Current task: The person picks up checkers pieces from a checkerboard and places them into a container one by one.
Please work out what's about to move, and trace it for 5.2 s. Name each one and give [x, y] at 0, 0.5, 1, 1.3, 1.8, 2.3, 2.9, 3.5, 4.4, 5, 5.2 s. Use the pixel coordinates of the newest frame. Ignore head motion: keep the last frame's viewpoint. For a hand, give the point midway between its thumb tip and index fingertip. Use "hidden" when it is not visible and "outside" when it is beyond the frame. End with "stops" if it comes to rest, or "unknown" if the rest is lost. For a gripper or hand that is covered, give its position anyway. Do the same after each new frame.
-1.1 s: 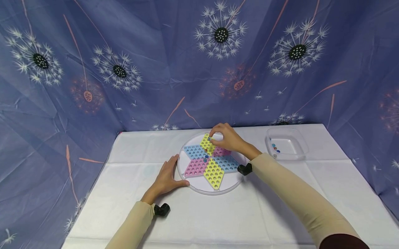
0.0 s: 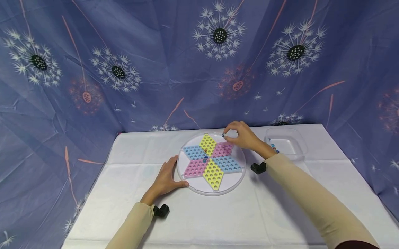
light blue glass marble: [223, 135] [241, 131] [260, 129] [268, 130] [272, 133] [273, 137] [273, 139] hidden hidden hidden hidden
right hand: [228, 137] [246, 132] [264, 131] [272, 132] [277, 133] [277, 139] [277, 140] [277, 139] [272, 130] [260, 128] [253, 129]

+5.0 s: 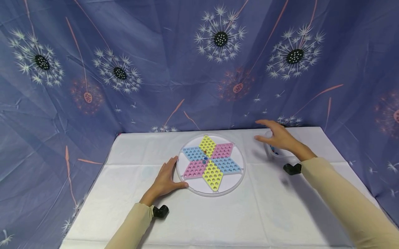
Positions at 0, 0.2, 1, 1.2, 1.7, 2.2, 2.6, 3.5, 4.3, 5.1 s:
amber glass marble: [205, 152] [205, 152] [205, 152] [205, 152] [205, 152] [205, 152] [205, 153] [205, 153] [207, 150] [207, 139]
right hand: [259, 130] [253, 130] [232, 134] [227, 135] [215, 142] [209, 152] [209, 154] [208, 154] [210, 150] [211, 141]

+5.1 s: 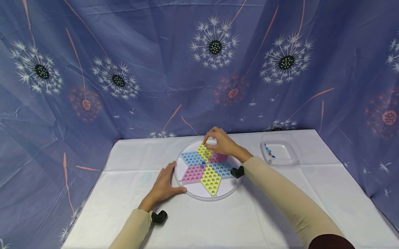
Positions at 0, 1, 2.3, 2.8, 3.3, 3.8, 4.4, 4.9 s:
amber glass marble: [204, 143] [211, 142] [257, 136] [269, 137] [271, 141] [271, 144] [270, 144] hidden
right hand: [208, 145] [215, 144] [261, 137] [274, 139] [275, 141] [274, 145] [274, 144] [274, 141]

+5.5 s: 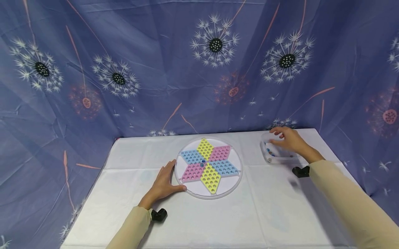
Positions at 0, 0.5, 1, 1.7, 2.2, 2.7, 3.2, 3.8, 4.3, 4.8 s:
right hand: [274, 137] [267, 133] [261, 133] [244, 138] [225, 143] [212, 152] [207, 159] [206, 163] stops

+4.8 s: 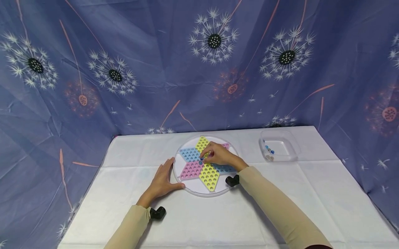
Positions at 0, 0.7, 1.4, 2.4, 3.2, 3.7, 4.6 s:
dark blue glass marble: [202, 159] [202, 156] [203, 145] [210, 143] [237, 136] [253, 134] [269, 135]
right hand: [205, 161] [206, 159] [206, 148] [213, 144] [241, 138] [257, 136] [273, 137]

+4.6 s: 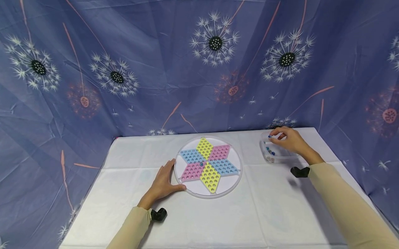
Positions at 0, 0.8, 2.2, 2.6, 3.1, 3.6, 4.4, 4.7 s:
right hand: [274, 138] [272, 143] [272, 142] [272, 138] [266, 131] [254, 132] [226, 139] [217, 144]

